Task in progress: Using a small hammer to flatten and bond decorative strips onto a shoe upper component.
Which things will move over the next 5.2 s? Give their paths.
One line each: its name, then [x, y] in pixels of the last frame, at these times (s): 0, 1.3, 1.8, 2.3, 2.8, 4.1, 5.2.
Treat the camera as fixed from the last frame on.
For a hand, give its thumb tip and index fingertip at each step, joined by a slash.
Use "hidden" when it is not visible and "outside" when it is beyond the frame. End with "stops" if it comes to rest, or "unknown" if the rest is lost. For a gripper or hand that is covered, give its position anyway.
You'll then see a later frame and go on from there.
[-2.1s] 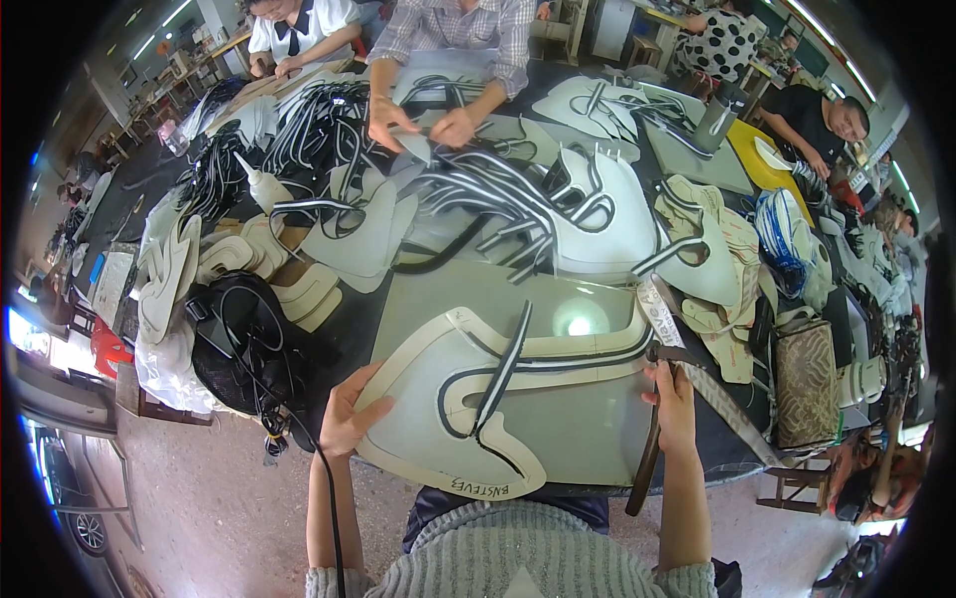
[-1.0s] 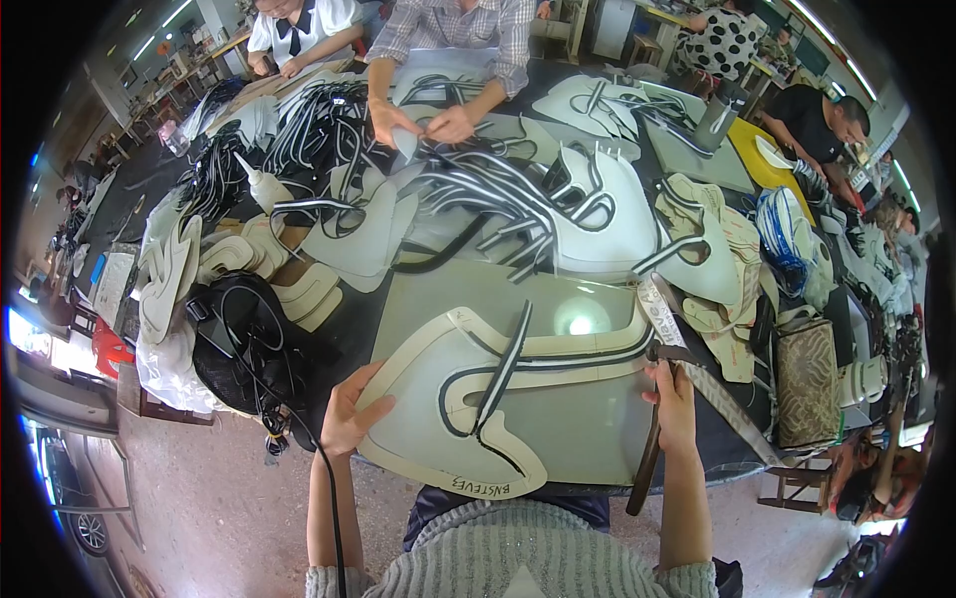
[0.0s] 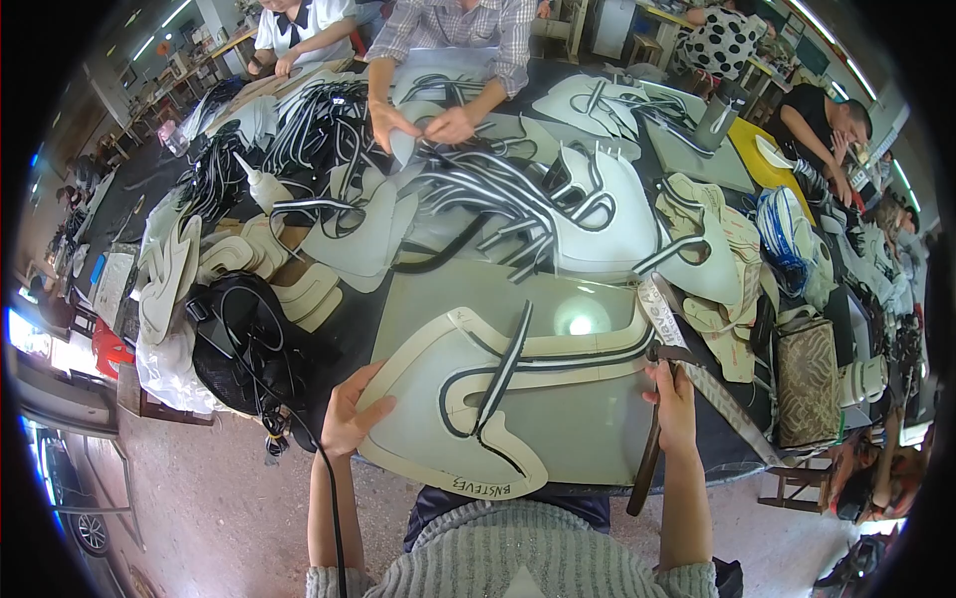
white shoe upper piece with cream border and striped trim: [478, 383] [462, 332] [442, 308] [442, 303] [446, 302] [505, 341] [516, 363]
small hammer with wooden handle: [657, 408] [665, 414] [664, 418] [663, 416] [663, 417] [657, 414] [603, 428]
left hand: [395, 400]/[393, 365] [367, 374]/[355, 329] [365, 365]/[353, 330] [366, 365]/[356, 331] [378, 366]/[361, 337] [431, 397]/[415, 361] [511, 434]/[513, 402]
right hand: [662, 361]/[653, 358] [674, 358]/[663, 361] [671, 358]/[659, 365] [671, 358]/[659, 366] [670, 359]/[658, 367] [664, 361]/[654, 358] [580, 424]/[592, 424]

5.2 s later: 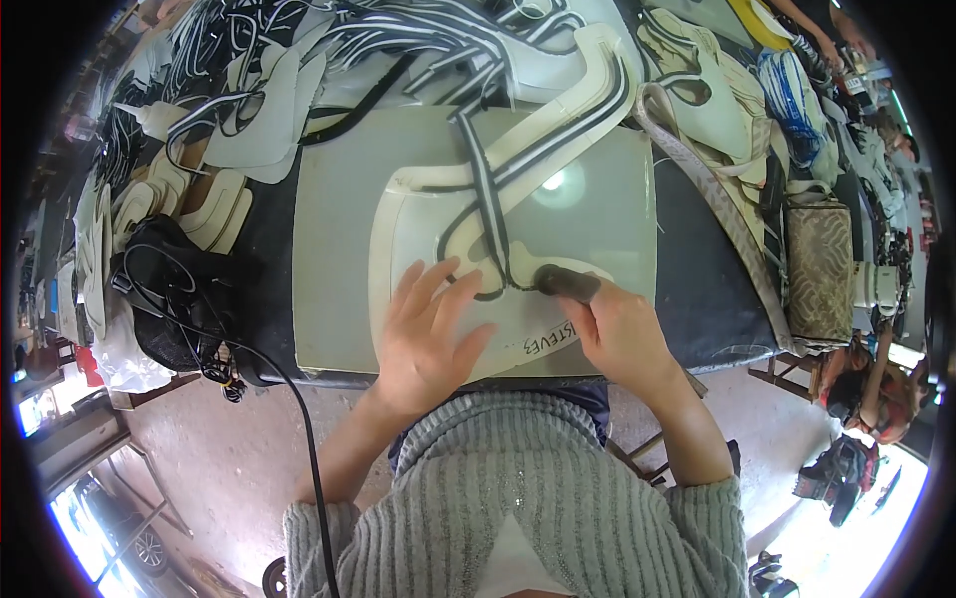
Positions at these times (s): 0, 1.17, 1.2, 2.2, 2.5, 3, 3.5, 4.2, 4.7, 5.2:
small hammer with wooden handle: [595, 303] [583, 309] [583, 309] [566, 307] [574, 309] [590, 306] [587, 308] [576, 336] [568, 332] [583, 323]
left hand: [479, 322]/[474, 281] [490, 326]/[490, 292] [492, 327]/[492, 292] [496, 343]/[501, 318] [497, 334]/[500, 314] [490, 339]/[496, 324] [483, 328]/[492, 314] [476, 326]/[484, 306] [473, 328]/[482, 310] [470, 330]/[478, 314]
right hand: [565, 300]/[580, 298] [554, 306]/[570, 297] [555, 310]/[569, 300] [526, 310]/[554, 304] [541, 314]/[564, 304] [549, 312]/[564, 297] [555, 313]/[566, 300] [542, 339]/[562, 328] [528, 330]/[553, 318] [551, 322]/[558, 312]

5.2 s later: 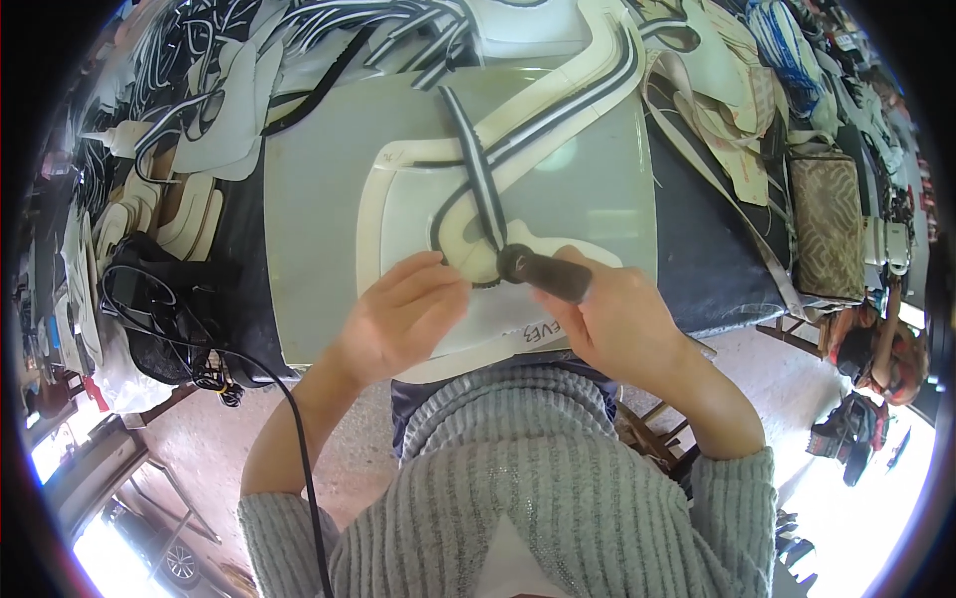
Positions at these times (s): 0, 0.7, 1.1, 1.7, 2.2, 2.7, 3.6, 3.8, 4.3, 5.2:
white shoe upper piece with cream border and striped trim: [463, 209] [459, 209] [443, 239] [454, 236] [454, 236] [460, 230] [456, 238] [454, 236] [456, 234] [502, 229]
small hammer with wooden handle: [583, 293] [579, 350] [600, 322] [616, 283] [579, 325] [577, 332] [585, 310] [598, 296] [573, 319] [608, 310]
left hand: [460, 309]/[465, 292] [454, 308]/[459, 278] [480, 326]/[476, 292] [483, 320]/[497, 298] [481, 307]/[488, 289] [493, 248]/[485, 198] [461, 316]/[477, 293] [462, 327]/[478, 305] [460, 315]/[471, 279] [514, 296]/[527, 291]
right hand: [546, 295]/[554, 283] [534, 353]/[565, 341] [561, 317]/[592, 311] [574, 285]/[595, 278] [540, 323]/[568, 315] [550, 336]/[562, 319] [559, 317]/[559, 298] [549, 297]/[573, 286] [536, 319]/[558, 306] [581, 296]/[600, 294]

